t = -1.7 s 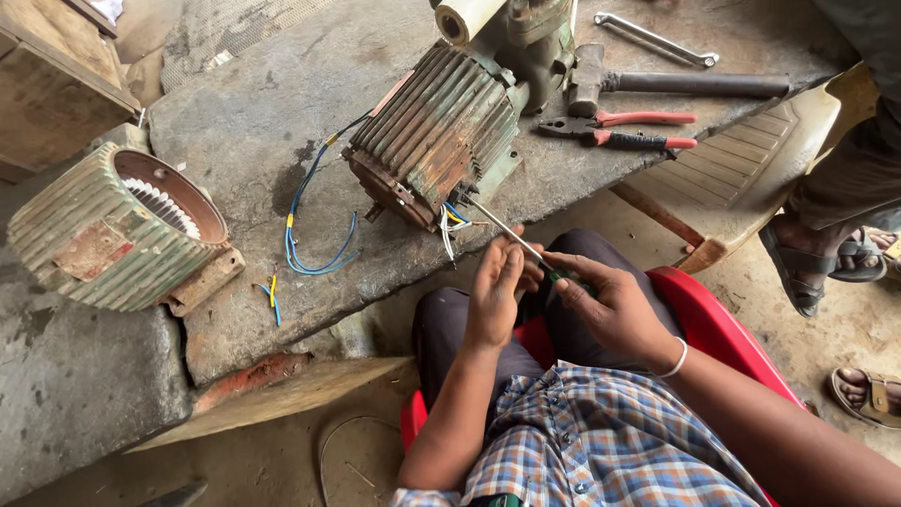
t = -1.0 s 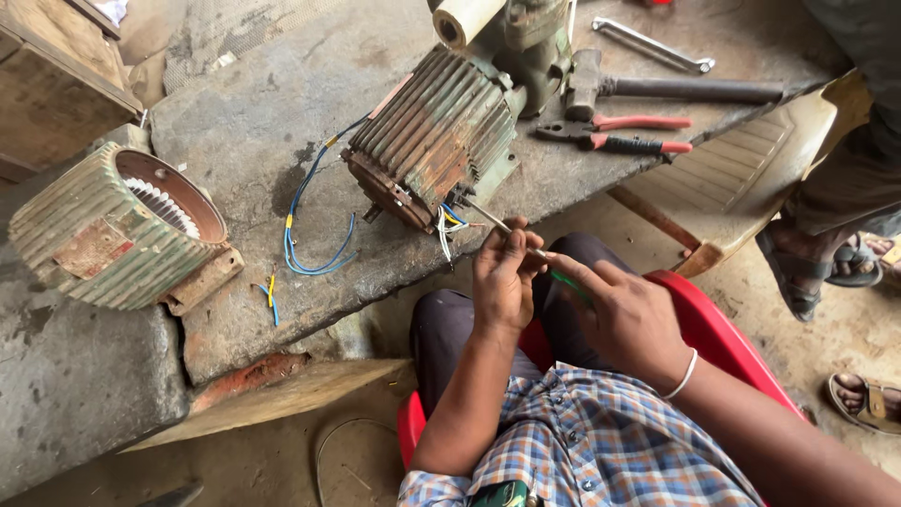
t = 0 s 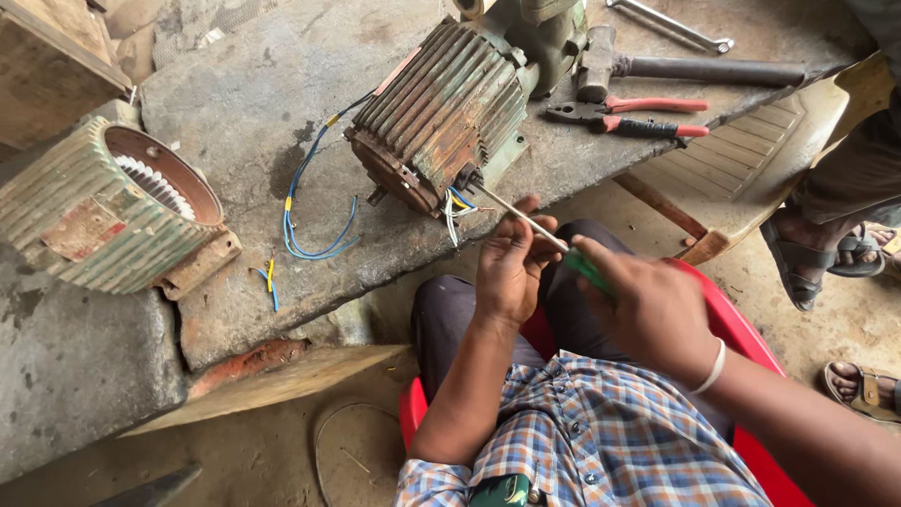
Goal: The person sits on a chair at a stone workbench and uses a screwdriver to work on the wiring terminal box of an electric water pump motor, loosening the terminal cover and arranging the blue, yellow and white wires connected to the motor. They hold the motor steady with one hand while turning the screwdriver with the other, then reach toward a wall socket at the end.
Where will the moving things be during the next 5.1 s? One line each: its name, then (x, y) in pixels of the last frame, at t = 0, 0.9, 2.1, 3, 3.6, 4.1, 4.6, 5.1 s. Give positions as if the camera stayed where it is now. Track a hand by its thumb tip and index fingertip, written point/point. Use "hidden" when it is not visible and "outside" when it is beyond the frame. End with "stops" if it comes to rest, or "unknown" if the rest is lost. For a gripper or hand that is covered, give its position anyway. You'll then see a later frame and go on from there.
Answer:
green-handled screwdriver: (549, 238) (531, 235) (535, 233) (533, 235) (581, 234) (603, 209) (596, 213) (599, 219)
small dark terminal block: (467, 177) (467, 177) (467, 177) (467, 177) (492, 189) (492, 180) (535, 128) (580, 75)
left hand: (521, 225)/(533, 207) (509, 219)/(519, 201) (515, 218)/(516, 194) (495, 201)/(502, 181) (479, 199)/(477, 170) (467, 186)/(496, 177) (545, 131)/(548, 148) (652, 9)/(636, 0)
right hand: (587, 288)/(577, 243) (570, 280)/(557, 235) (569, 287)/(566, 242) (564, 277)/(554, 248) (613, 267)/(600, 246) (628, 251)/(619, 228) (614, 247)/(612, 224) (614, 245)/(611, 223)

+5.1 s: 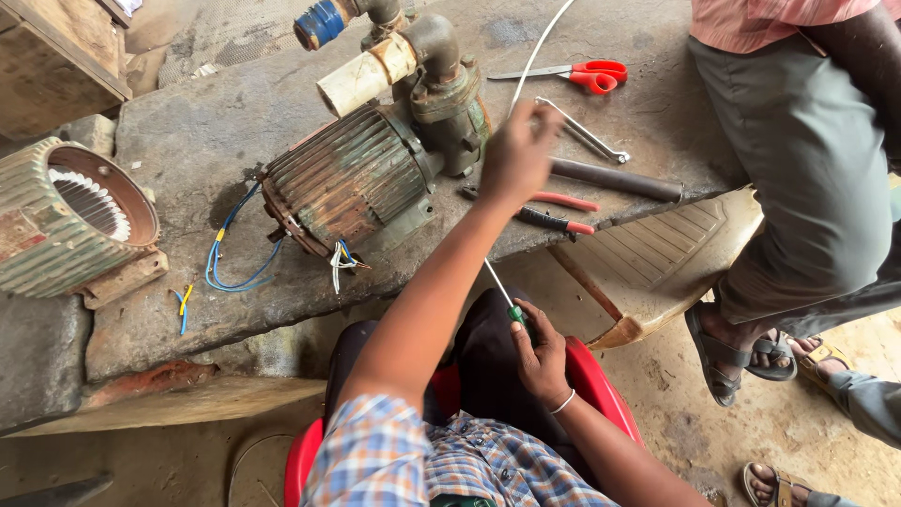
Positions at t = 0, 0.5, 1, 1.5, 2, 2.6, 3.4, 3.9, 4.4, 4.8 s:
green-handled screwdriver: (507, 297) (511, 282) (508, 285) (506, 283) (509, 282) (506, 285) (465, 308) (459, 301) (443, 286) (441, 283)
small dark terminal block: (491, 170) (537, 128) stops
left hand: (550, 126)/(544, 115) (428, 263)/(442, 246) (435, 264)/(454, 258) (386, 265)/(397, 263) (368, 275)/(377, 265) (318, 310)/(321, 311) (395, 259)/(404, 254) (394, 251)/(403, 244) (383, 234)/(394, 226) (380, 229)/(389, 221)
right hand: (516, 325)/(517, 303) (522, 323)/(522, 301) (520, 323)/(522, 299) (518, 320)/(518, 300) (520, 320)/(521, 300) (520, 324)/(520, 303) (485, 344)/(487, 319) (478, 338)/(475, 310) (459, 324)/(456, 297) (456, 322)/(454, 292)

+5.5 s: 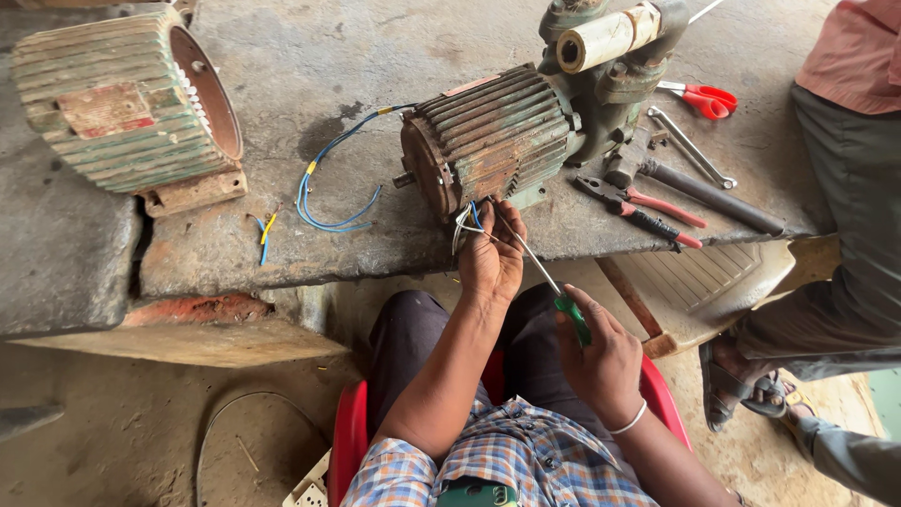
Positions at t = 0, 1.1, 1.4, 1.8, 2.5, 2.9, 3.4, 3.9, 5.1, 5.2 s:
green-handled screwdriver: (546, 276) (550, 286) (552, 295) (545, 289) (553, 283) (550, 280) (537, 275) (538, 275) (548, 276) (550, 277)
left hand: (485, 206)/(494, 200) (495, 211)/(496, 201) (489, 211)/(496, 206) (486, 214)/(490, 206) (478, 214)/(487, 209) (479, 215)/(487, 211) (475, 214)/(477, 206) (474, 213)/(478, 204) (484, 212)/(487, 203) (484, 213)/(488, 204)
right hand: (561, 316)/(567, 288) (574, 335)/(568, 317) (574, 343)/(569, 319) (571, 333)/(571, 310) (576, 323)/(587, 298) (573, 322)/(583, 296) (558, 318)/(567, 291) (558, 317)/(567, 290) (568, 321)/(570, 292) (569, 321)/(570, 292)

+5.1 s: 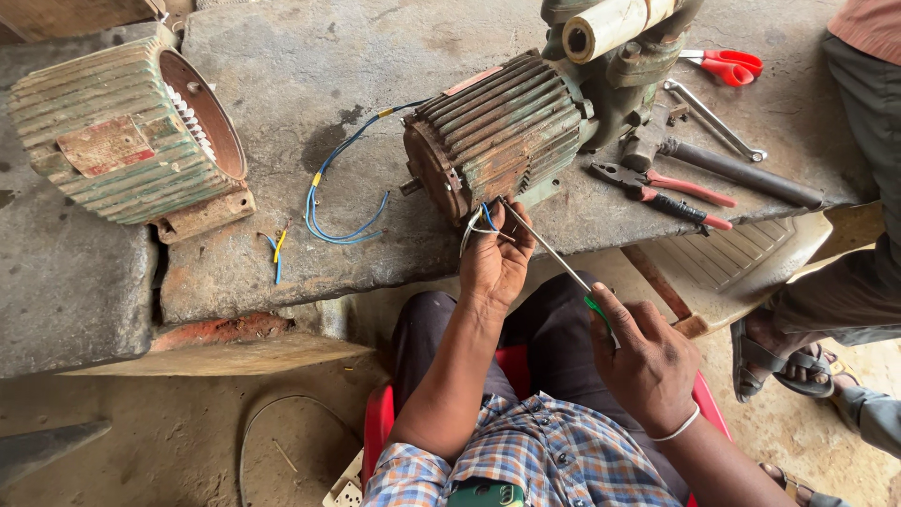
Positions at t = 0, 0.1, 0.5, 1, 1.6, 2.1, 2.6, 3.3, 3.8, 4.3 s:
left hand: (496, 207)/(499, 197) (496, 208)/(500, 198) (498, 208)/(502, 197) (500, 209)/(506, 201) (503, 210)/(511, 200) (536, 246)/(544, 243) (544, 253)/(551, 247) (540, 247)/(538, 224) (541, 244)/(538, 224) (560, 258)/(567, 245)
right hand: (593, 316)/(594, 287) (594, 317)/(593, 288) (596, 315)/(600, 285) (587, 314)/(583, 305) (600, 299)/(580, 329) (602, 297)/(576, 300) (595, 317)/(584, 304) (583, 335)/(594, 300) (588, 329)/(595, 294) (617, 308)/(602, 297)

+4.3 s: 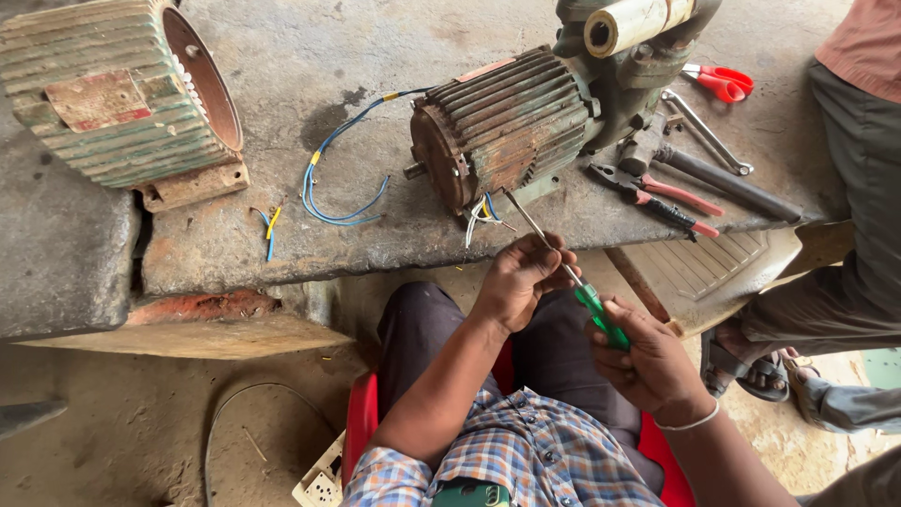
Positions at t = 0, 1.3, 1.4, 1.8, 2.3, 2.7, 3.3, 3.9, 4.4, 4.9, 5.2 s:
green-handled screwdriver: (569, 270) (563, 276) (562, 275) (564, 276) (560, 278) (614, 260) (614, 193) stops
bunch of white, blue and yellow motor wires: (481, 211) (481, 211) (481, 211) (481, 211) (481, 211) (481, 211) (481, 211) (453, 215) (452, 215) (464, 212) (482, 212)
left hand: (554, 254)/(561, 242) (548, 257)/(554, 250) (549, 254)/(554, 249) (546, 254)/(551, 249) (547, 262)/(555, 259) outside (668, 391)/(668, 376) (436, 249)/(441, 259) (438, 256)/(444, 266) (427, 242)/(413, 260) (471, 231)/(456, 229)
right hand: (607, 306)/(593, 295) (599, 307)/(579, 290) (582, 327)/(587, 294) (591, 326)/(593, 290) (587, 329)/(576, 299) (624, 309)/(636, 278) (599, 264)/(626, 248) (538, 306)/(534, 290) (535, 312)/(530, 296) (531, 317)/(526, 304) (530, 319)/(525, 306)

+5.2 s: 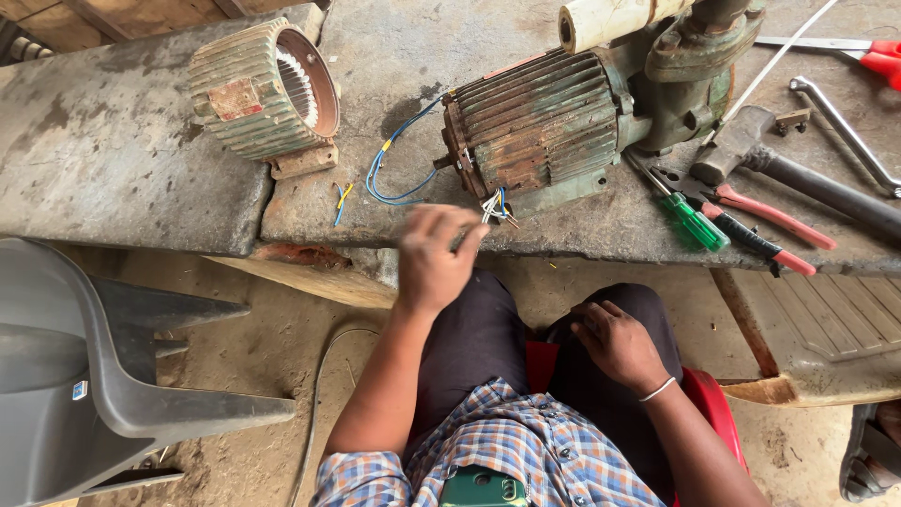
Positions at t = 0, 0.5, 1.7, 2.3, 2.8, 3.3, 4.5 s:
left hand: (485, 224)/(471, 221) (498, 188)/(489, 183) (449, 189)/(454, 189) (500, 218)/(491, 195) (491, 213)/(521, 191) (502, 220)/(490, 199) (487, 233)/(484, 211)

